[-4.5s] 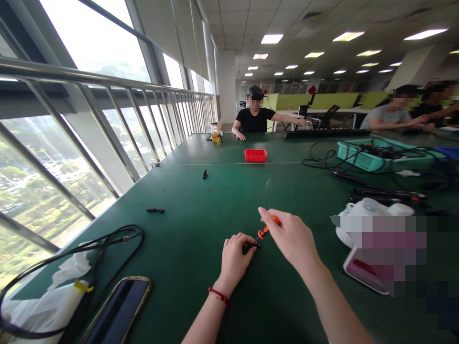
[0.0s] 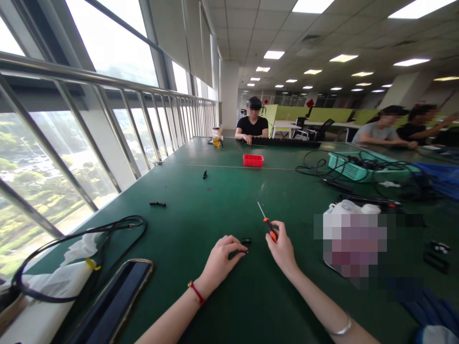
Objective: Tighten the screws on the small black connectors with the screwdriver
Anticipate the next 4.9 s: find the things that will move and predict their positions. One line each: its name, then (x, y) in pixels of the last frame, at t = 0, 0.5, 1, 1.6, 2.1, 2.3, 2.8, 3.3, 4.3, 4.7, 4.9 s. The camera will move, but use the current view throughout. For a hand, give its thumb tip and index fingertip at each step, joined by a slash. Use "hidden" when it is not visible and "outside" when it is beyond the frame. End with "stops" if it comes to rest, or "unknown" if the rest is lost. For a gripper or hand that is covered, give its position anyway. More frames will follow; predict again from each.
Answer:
small black connector: (246, 241) (249, 240) (212, 222) (169, 230) (171, 230) (171, 229) (173, 228) (172, 229) (173, 228) (175, 228) (190, 229)
left hand: (244, 251)/(248, 248) (249, 250)/(252, 249) (220, 232)/(222, 231) (169, 227)/(167, 228) (173, 228)/(171, 229) (173, 229)/(171, 230) (173, 230)/(172, 230) (174, 230)/(172, 230) (174, 229)/(173, 230) (174, 229)/(173, 230) (191, 230)/(192, 231)

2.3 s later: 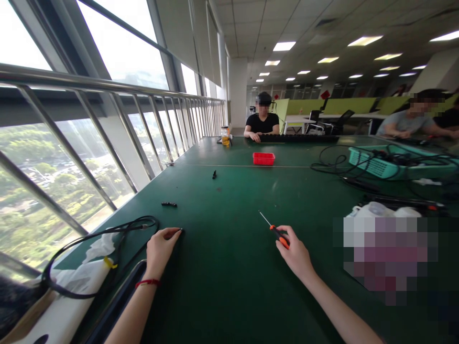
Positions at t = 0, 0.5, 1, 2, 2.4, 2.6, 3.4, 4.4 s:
orange and black screwdriver: (278, 233) (278, 235) (278, 235) (277, 235) (278, 236) (278, 236) (295, 243) (294, 251)
small black connector: (180, 231) (181, 230) (181, 231) (182, 230) (184, 230) (199, 231) (256, 239) (257, 239)
left hand: (181, 232)/(180, 232) (182, 232)/(181, 232) (182, 232)/(181, 232) (183, 232)/(182, 232) (183, 231)/(182, 232) (199, 233)/(200, 233) (260, 241)/(262, 240) (259, 242)/(260, 240)
right hand: (278, 241)/(276, 233) (278, 242)/(276, 234) (278, 242)/(276, 235) (278, 243)/(275, 235) (278, 243)/(276, 235) (278, 243)/(277, 236) (291, 247)/(290, 241) (293, 254)/(291, 250)

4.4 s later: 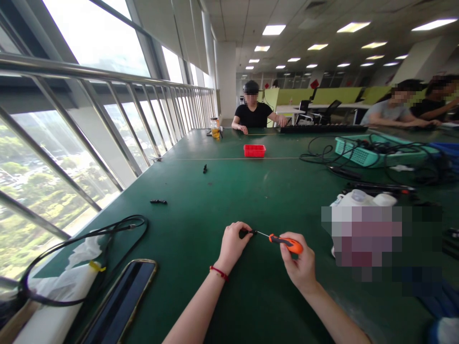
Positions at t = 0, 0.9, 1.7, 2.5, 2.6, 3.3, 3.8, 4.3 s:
orange and black screwdriver: (283, 242) (269, 210) (270, 214) stops
right hand: (282, 245)/(280, 241) (266, 207)/(269, 207) (268, 208)/(268, 206) (262, 210)/(266, 212) (259, 208)/(266, 218) (267, 207)/(268, 210) (268, 205)/(272, 216) (269, 209)/(270, 206)

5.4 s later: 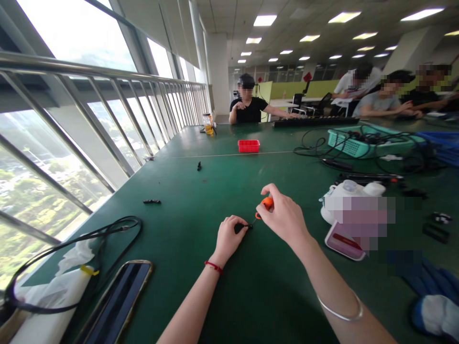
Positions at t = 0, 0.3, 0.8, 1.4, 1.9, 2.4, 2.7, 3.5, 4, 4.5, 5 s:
right hand: (261, 203)/(262, 200) (260, 203)/(262, 202) (259, 202)/(262, 201) (260, 200)/(262, 203) (260, 201)/(263, 203) (260, 199)/(263, 205) (259, 201)/(263, 206) (257, 203)/(260, 214) (256, 204)/(259, 214) (251, 207)/(254, 205) (251, 204)/(253, 208)

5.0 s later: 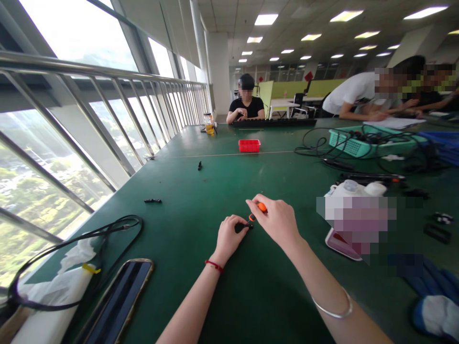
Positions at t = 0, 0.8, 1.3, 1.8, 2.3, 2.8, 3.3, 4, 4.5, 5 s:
orange and black screwdriver: (257, 211) (257, 211) (254, 210) (255, 205) (253, 198) (249, 177) (248, 173) (246, 178) (256, 190) (250, 205)
small black connector: (244, 226) (244, 226) (242, 225) (243, 224) (246, 217) (246, 198) (246, 196) (242, 195) (241, 197) (239, 211)
left hand: (246, 228)/(246, 226) (246, 227)/(246, 225) (246, 227)/(245, 225) (247, 226)/(246, 224) (248, 219)/(248, 218) (248, 200)/(247, 200) (247, 199)/(246, 198) (245, 198)/(243, 196) (244, 199)/(243, 198) (242, 213)/(242, 212)
right hand: (252, 204)/(254, 208) (252, 207)/(253, 200) (250, 211)/(251, 201) (252, 204)/(253, 198) (250, 191)/(252, 194) (244, 171)/(248, 173) (240, 166)/(247, 169) (240, 173)/(243, 174) (254, 196)/(252, 194) (247, 215)/(246, 211)

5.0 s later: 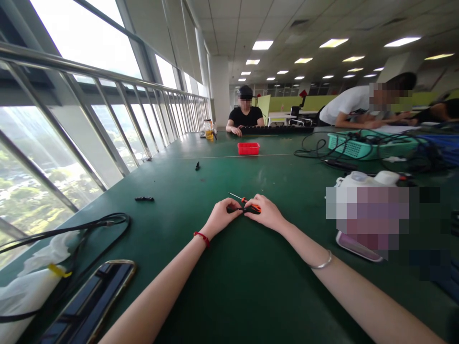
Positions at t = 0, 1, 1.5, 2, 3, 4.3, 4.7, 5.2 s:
orange and black screwdriver: (250, 204) (249, 205) (248, 202) (254, 199) (258, 198) stops
small black connector: (237, 209) (243, 209) (242, 208) (244, 209) (243, 212) (155, 218) stops
left hand: (241, 212)/(240, 211) (242, 211)/(244, 211) (240, 211)/(242, 210) (239, 210)/(240, 210) (243, 216)/(245, 217) (154, 219)/(150, 220) stops
right hand: (247, 214)/(246, 210) (248, 213)/(247, 211) (246, 212)/(244, 208) (253, 210)/(250, 205) (260, 205)/(255, 204) stops

